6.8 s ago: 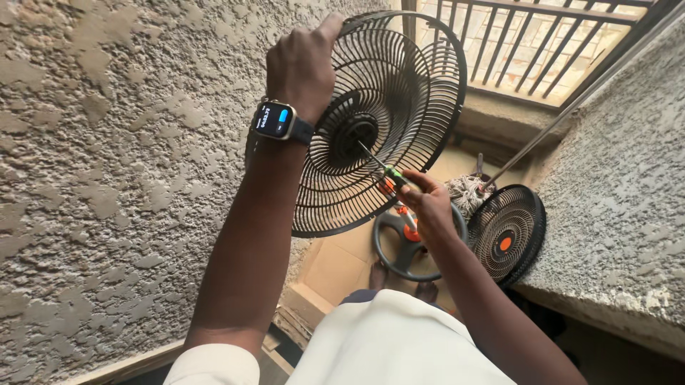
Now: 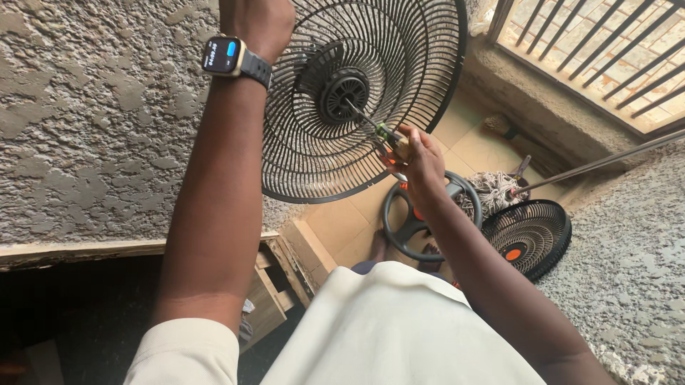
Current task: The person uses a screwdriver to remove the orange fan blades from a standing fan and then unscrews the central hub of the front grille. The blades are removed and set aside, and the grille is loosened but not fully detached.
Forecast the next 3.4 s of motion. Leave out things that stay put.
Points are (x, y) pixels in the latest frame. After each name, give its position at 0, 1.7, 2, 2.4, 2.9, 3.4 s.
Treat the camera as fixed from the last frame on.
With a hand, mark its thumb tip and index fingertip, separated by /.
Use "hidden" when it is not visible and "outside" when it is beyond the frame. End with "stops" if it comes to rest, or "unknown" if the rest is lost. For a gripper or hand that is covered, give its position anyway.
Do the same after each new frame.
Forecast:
green and black screwdriver: (383, 132) (376, 114) (374, 114) (377, 115) (374, 116) (364, 113)
black rear fan grille with motor hub: (346, 94) hidden hidden hidden (338, 77) (333, 78)
right hand: (409, 132)/(397, 129) (384, 128)/(381, 116) (383, 136)/(377, 121) (387, 125)/(386, 117) (384, 127)/(384, 115) (373, 125)/(375, 115)

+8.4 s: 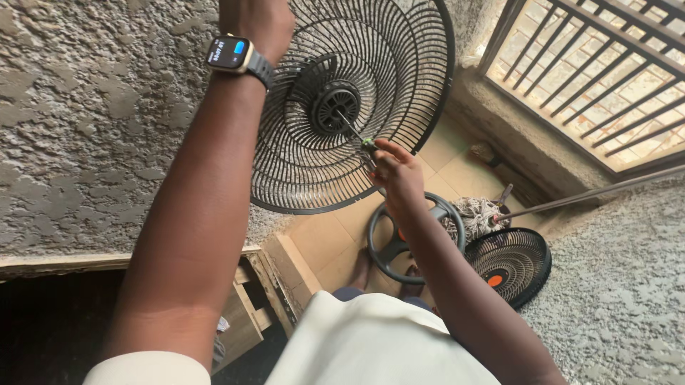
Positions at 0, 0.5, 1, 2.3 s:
right hand: (378, 155)/(374, 142) (371, 166)/(378, 150) (369, 166)/(366, 150) (385, 162)/(382, 145)

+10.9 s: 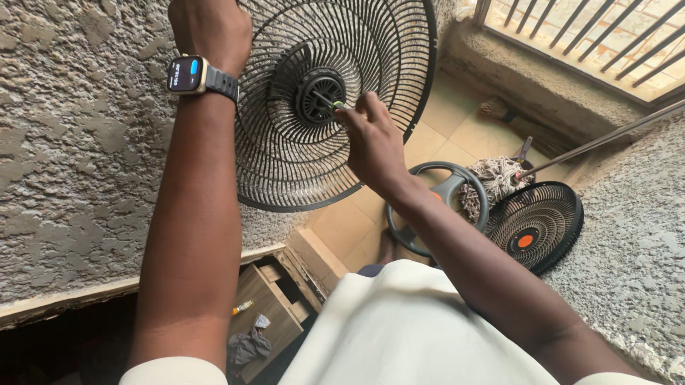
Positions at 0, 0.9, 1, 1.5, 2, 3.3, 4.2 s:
green and black screwdriver: (338, 106) (337, 104) (339, 104) (339, 112) (339, 112) (333, 118) (325, 119)
black rear fan grille with motor hub: (321, 94) (316, 96) (316, 96) (317, 96) hidden (300, 100) (290, 110)
right hand: (353, 130)/(340, 113) (353, 126)/(341, 111) (352, 126)/(342, 110) (351, 124)/(345, 112) (355, 117)/(350, 114) (341, 140)/(347, 123) (338, 133)/(336, 119)

